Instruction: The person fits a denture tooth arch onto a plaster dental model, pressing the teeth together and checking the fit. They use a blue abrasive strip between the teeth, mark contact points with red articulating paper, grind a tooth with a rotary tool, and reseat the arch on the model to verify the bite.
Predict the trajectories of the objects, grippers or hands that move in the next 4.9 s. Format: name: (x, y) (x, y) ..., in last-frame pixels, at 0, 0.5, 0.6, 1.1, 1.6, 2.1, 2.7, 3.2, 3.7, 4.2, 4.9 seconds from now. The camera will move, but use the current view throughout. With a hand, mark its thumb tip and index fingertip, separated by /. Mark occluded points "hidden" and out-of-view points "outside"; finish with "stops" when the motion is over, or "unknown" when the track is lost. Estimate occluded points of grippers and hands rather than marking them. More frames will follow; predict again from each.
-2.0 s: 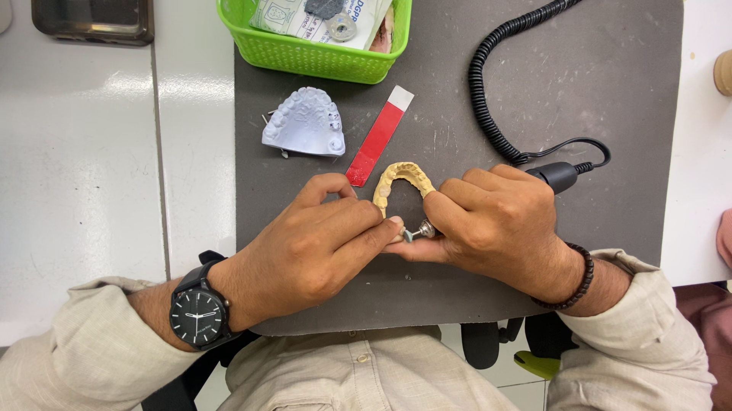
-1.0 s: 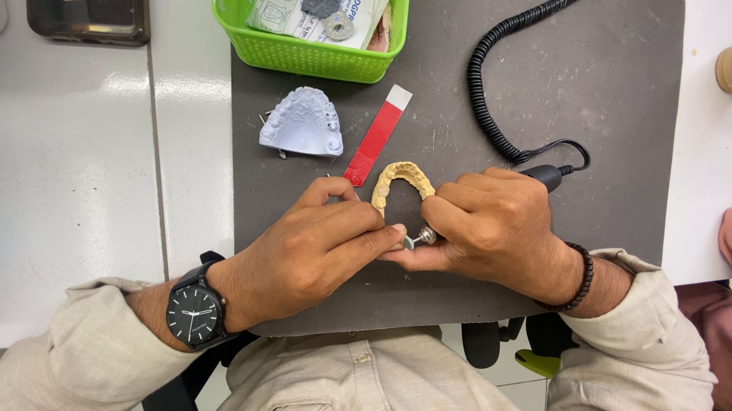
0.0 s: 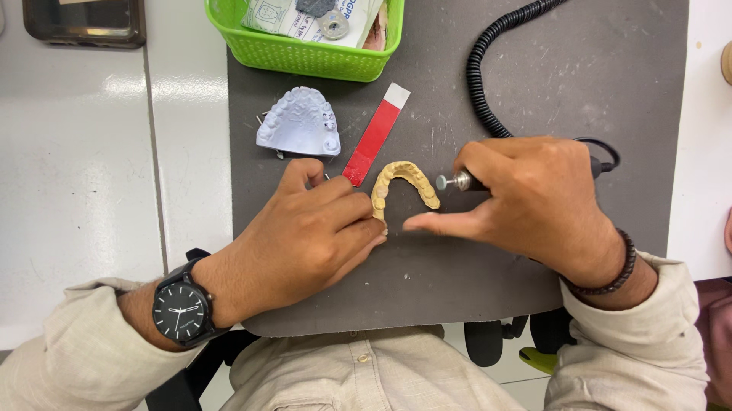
black corded rotary tool: (520, 175) (497, 173) (499, 170) (496, 200) (493, 222) (497, 221) (498, 215) (499, 205) (489, 212) (488, 213) (498, 211)
yellow dental arch: (403, 172) (392, 188) (401, 194) stops
small ivory tooth crown: (384, 232) (362, 236) hidden hidden hidden hidden hidden hidden hidden hidden hidden
small ivory tooth crown: (379, 202) (405, 222) (428, 213) (428, 214) (411, 238) (408, 244) (406, 251) (401, 239) (407, 249) (407, 253) (410, 257)
left hand: (376, 247)/(378, 232) (354, 244)/(349, 229) (356, 245)/(354, 227) (363, 237)/(362, 223) (387, 242)/(403, 211) (385, 253)/(399, 231) (388, 259)/(401, 242) (384, 250)/(392, 232) (387, 258)/(390, 248) (388, 261)/(391, 251) (390, 266)/(400, 252)
right hand: (410, 221)/(470, 179) (424, 189)/(420, 161) (433, 181)/(424, 155) (434, 229)/(434, 210) (411, 253)/(414, 225) (413, 256)/(421, 227) (415, 263)/(420, 215) (407, 260)/(451, 216) (385, 272)/(465, 237) (385, 278)/(464, 242) (387, 281)/(474, 243)

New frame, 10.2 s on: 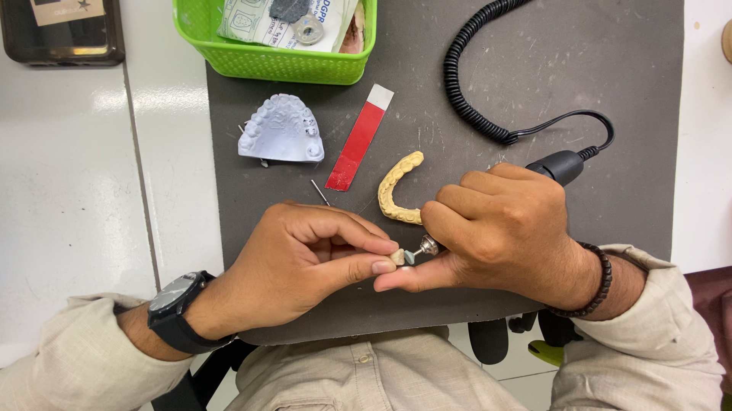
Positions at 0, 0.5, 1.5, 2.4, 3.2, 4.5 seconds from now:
black corded rotary tool: (500, 203) (500, 204) (491, 221) (483, 218) (481, 201) (480, 204)
small ivory tooth crown: (397, 257) (398, 258) (389, 243) (386, 231) (394, 249) (394, 251)
left hand: (380, 265)/(388, 252) (379, 264)/(387, 251) (370, 243)/(393, 229) (373, 238)/(397, 218) (379, 264)/(389, 234) (381, 264)/(389, 236)
right hand: (376, 280)/(472, 240) (376, 283)/(471, 240) (407, 229)/(413, 218) (406, 239)/(396, 216) (376, 270)/(458, 236) (373, 271)/(457, 238)

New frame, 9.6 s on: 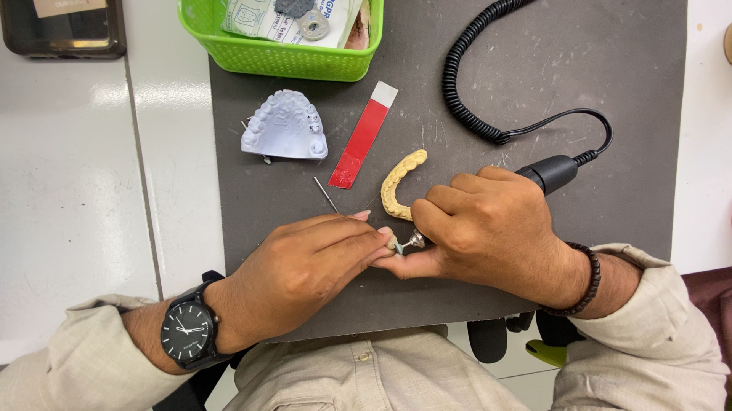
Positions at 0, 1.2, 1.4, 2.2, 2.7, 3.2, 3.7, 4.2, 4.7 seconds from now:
black corded rotary tool: (493, 204) (496, 201) (496, 201) (507, 193) (513, 161) (527, 140) (526, 144) (540, 147) (540, 147)
yellow dental arch: (390, 194) (390, 194) (390, 194) (390, 194) (390, 194) (390, 194) (390, 194) (387, 200) (413, 195)
small ivory tooth crown: (390, 241) (394, 245) (394, 245) (394, 246) (383, 232) (378, 234) (370, 218) (365, 198) (360, 191)
left hand: (377, 267)/(385, 237) (379, 271)/(388, 240) (379, 272)/(387, 240) (378, 264)/(387, 238) (367, 239)/(386, 223) (360, 238)/(383, 225) (361, 237)/(366, 211) (353, 210)/(362, 196) (352, 205)/(356, 190)
right hand: (376, 257)/(453, 233) (379, 260)/(460, 231) (380, 265)/(458, 232) (389, 262)/(475, 220) (452, 157)/(462, 136) (461, 131)/(484, 101) (458, 142)/(481, 105) (427, 234)/(433, 193) (425, 221)/(408, 168)

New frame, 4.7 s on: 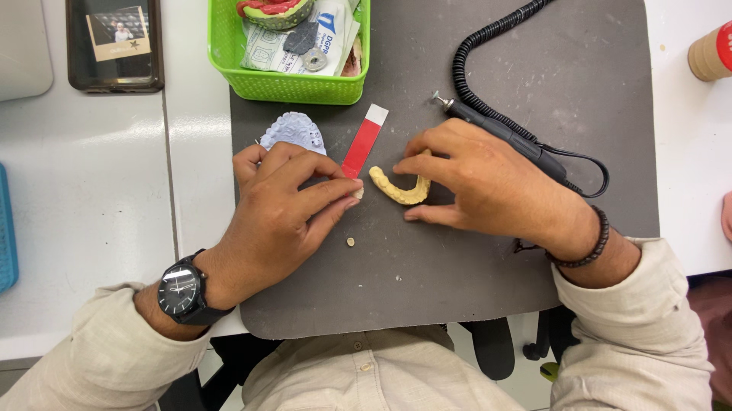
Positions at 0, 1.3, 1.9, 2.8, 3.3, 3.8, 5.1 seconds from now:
yellow dental arch: (406, 196) (430, 226) (385, 196) (384, 192) (384, 192) (384, 192) (387, 205)
small ivory tooth crown: (358, 192) (338, 177) (351, 188) (370, 226) (372, 227) (374, 220) (395, 205)
left hand: (351, 205)/(354, 191) (342, 191)/(327, 173) (345, 200)/(347, 180) (367, 236)/(360, 210) (361, 232)/(361, 215) (358, 229)/(370, 209) (363, 217)/(371, 207)
right hand: (418, 219)/(399, 171) (457, 225)/(445, 219) (391, 211)/(393, 182) (390, 233)/(381, 209) (389, 229)/(385, 206) (388, 224)/(387, 198) (405, 218)/(395, 199)

